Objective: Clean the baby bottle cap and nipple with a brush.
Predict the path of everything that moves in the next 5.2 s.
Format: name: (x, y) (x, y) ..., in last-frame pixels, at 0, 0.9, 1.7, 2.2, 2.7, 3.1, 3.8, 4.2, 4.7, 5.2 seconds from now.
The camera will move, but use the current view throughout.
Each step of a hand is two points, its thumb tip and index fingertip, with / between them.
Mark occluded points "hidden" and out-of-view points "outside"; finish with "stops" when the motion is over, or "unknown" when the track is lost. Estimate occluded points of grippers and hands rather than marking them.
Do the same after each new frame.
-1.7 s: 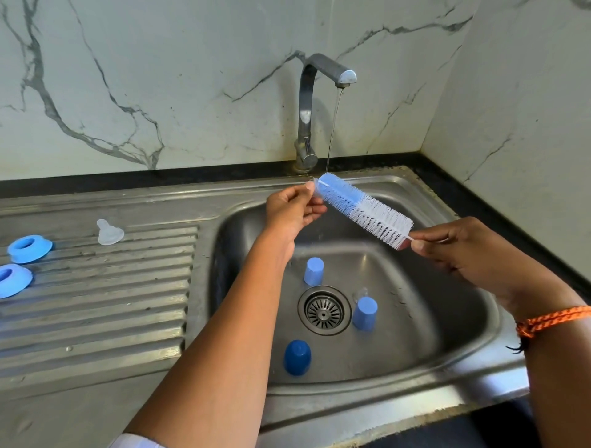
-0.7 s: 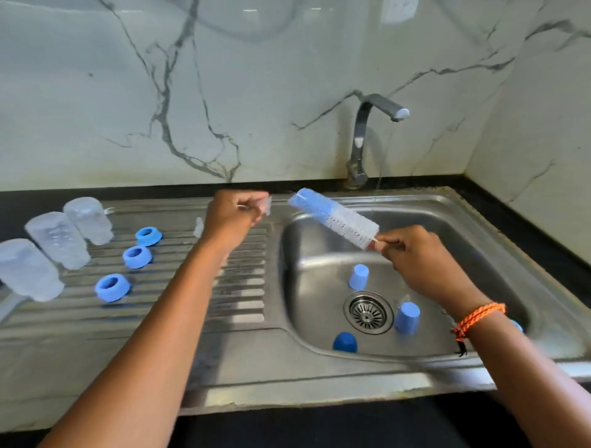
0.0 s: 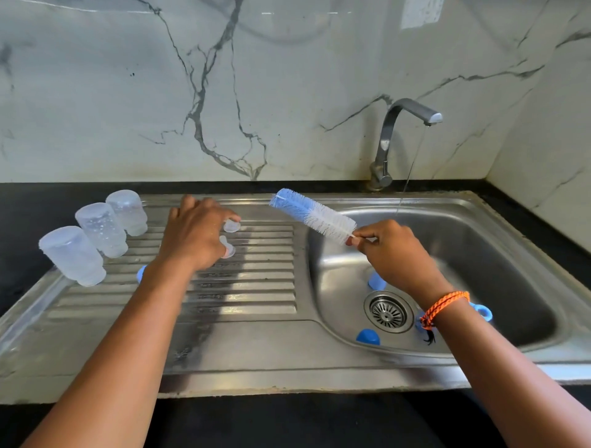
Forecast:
blue and white bottle brush: (328, 222) (444, 227) (457, 218) (462, 221) (458, 228) (454, 232) (449, 222) (447, 211) stops
clear silicone bottle nipple: (426, 299) (426, 299) (435, 252) hidden hidden hidden (394, 224) (392, 199) (383, 199) (380, 199)
left hand: (232, 249)/(238, 219) (429, 275)/(437, 275) (421, 247)/(428, 252) (389, 239)/(399, 240) (358, 286)/(347, 272) (376, 322)/(365, 315) (401, 236)/(391, 224) (389, 195)/(387, 199) (382, 197)/(376, 192) (370, 192)/(373, 196)
right hand: (352, 238)/(345, 239) (476, 242)/(479, 257) (488, 231)/(492, 252) (491, 235)/(493, 256) (489, 241)/(491, 255) (485, 244)/(486, 257) (480, 236)/(484, 254) (479, 230)/(471, 232) stops

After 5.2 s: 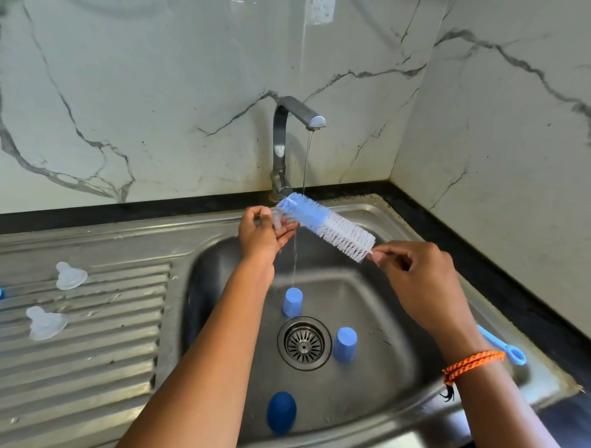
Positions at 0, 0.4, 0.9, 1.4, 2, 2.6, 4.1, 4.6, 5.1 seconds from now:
blue and white bottle brush: (344, 235) (334, 236) (337, 229) (335, 242) (350, 219) (329, 242) (337, 220) (326, 236) (342, 243)
clear silicone bottle nipple: (277, 218) (282, 217) (298, 230) (280, 221) (291, 226) (302, 234) (317, 241) (297, 232) (284, 222)
left hand: (266, 210)/(272, 213) (279, 212)/(288, 216) (287, 226)/(299, 230) (282, 223)/(289, 226) (284, 229)/(293, 228) (306, 236)/(311, 243) (316, 242)/(322, 244) (298, 237)/(307, 236) (288, 228)/(285, 218)
right hand: (379, 254)/(370, 257) (370, 260)/(365, 259) (379, 260)/(370, 257) (375, 267)/(362, 255) (384, 248)/(381, 255) (362, 261)/(354, 263) (377, 249)/(360, 231) (368, 262)/(348, 247) (386, 268)/(370, 261)

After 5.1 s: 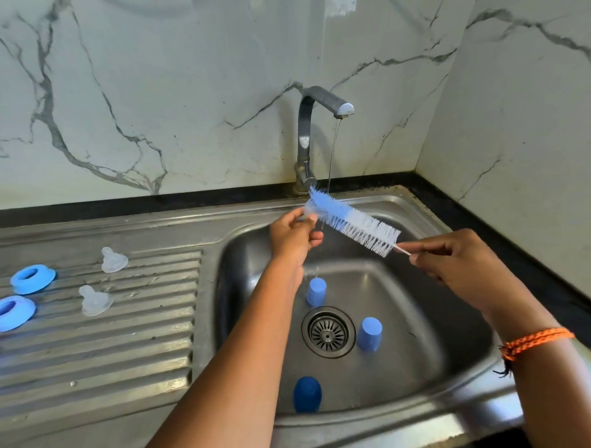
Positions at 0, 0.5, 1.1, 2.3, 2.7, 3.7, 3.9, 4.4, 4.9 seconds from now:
blue and white bottle brush: (368, 231) (374, 233) (347, 222) (358, 218) (352, 239) (352, 219) (366, 219) (371, 230) (366, 240)
clear silicone bottle nipple: (309, 212) (311, 214) (338, 232) (330, 225) (326, 229) (354, 245) (311, 210) (308, 214) (300, 218)
left hand: (313, 218)/(310, 208) (299, 217)/(303, 218) (334, 230)/(338, 238) (323, 230)/(327, 230) (325, 229)/(325, 226) (346, 241)/(350, 244) (306, 215)/(309, 212) (302, 217)/(305, 216) (301, 222)/(299, 213)
right hand: (414, 256)/(398, 248) (422, 259)/(407, 250) (387, 247)/(369, 232) (398, 248)/(379, 235) (390, 258)/(372, 247) (385, 246)/(372, 238) (404, 240)/(396, 236) (410, 248)/(405, 240) (405, 259)/(398, 256)

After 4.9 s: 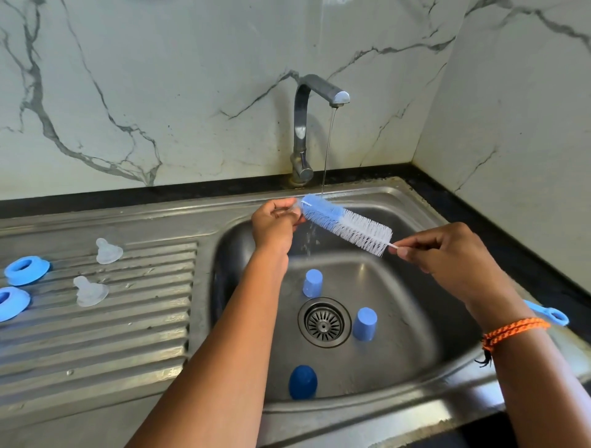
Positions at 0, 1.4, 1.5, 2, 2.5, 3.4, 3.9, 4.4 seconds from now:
blue and white bottle brush: (361, 231) (362, 231) (363, 231) (374, 219) (366, 232) (359, 217) (355, 221) (356, 212)
clear silicone bottle nipple: (295, 209) (298, 208) (298, 208) (307, 201) (296, 206) (308, 210) (295, 207) (339, 221)
left hand: (297, 213)/(295, 204) (306, 214)/(299, 204) (307, 213)/(298, 199) (308, 205)/(298, 204) (295, 204)/(300, 205) (311, 203)/(309, 214) (292, 207)/(303, 210) (339, 220)/(347, 227)
right hand: (400, 250)/(393, 247) (404, 251)/(394, 248) (402, 250)/(393, 247) (409, 238)/(404, 235) (403, 249)/(395, 244) (397, 237)/(387, 229) stops

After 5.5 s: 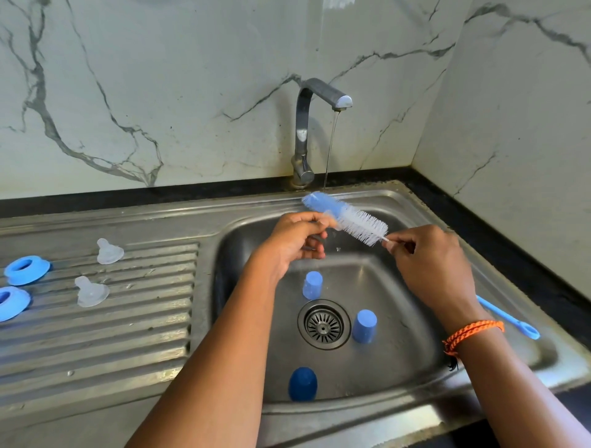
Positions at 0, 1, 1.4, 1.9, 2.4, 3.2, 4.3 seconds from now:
blue and white bottle brush: (359, 224) (351, 222) (365, 213) (357, 226) (347, 225) (356, 234) (358, 213)
clear silicone bottle nipple: (331, 224) (329, 220) (311, 213) (295, 204) (315, 222) (300, 208) (328, 222)
left hand: (329, 224)/(337, 226) (328, 224)/(334, 222) (310, 205)/(313, 214) (288, 209)/(295, 209) (313, 226)/(320, 223) (295, 218)/(303, 215) (325, 223)/(332, 228)
right hand: (392, 239)/(384, 238) (386, 245)/(383, 250) (411, 237)/(394, 240) (395, 251)/(386, 259) (386, 251)/(374, 248) (394, 258)/(382, 264) (392, 242)/(381, 240)

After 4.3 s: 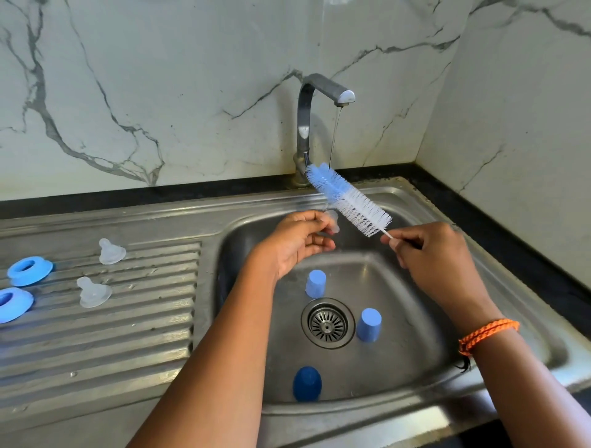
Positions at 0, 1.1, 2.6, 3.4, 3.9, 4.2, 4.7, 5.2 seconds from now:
blue and white bottle brush: (361, 211) (361, 219) (350, 219) (356, 219) (352, 211) (365, 212) (371, 218) (363, 230)
clear silicone bottle nipple: (331, 220) (315, 219) (321, 213) (317, 211) (349, 227) (332, 217) (321, 214) (307, 207)
left hand: (328, 221)/(335, 226) (316, 208)/(317, 216) (322, 210)/(327, 209) (313, 211)/(317, 210) (341, 229)/(348, 228) (330, 218)/(334, 218) (320, 225)/(318, 213) (291, 213)/(302, 207)
right hand: (397, 239)/(385, 238) (396, 244)/(383, 243) (384, 247)/(374, 251) (393, 246)/(380, 245) (384, 241)/(379, 249) (397, 238)/(384, 237) (405, 245)/(392, 240) (401, 254)/(385, 253)

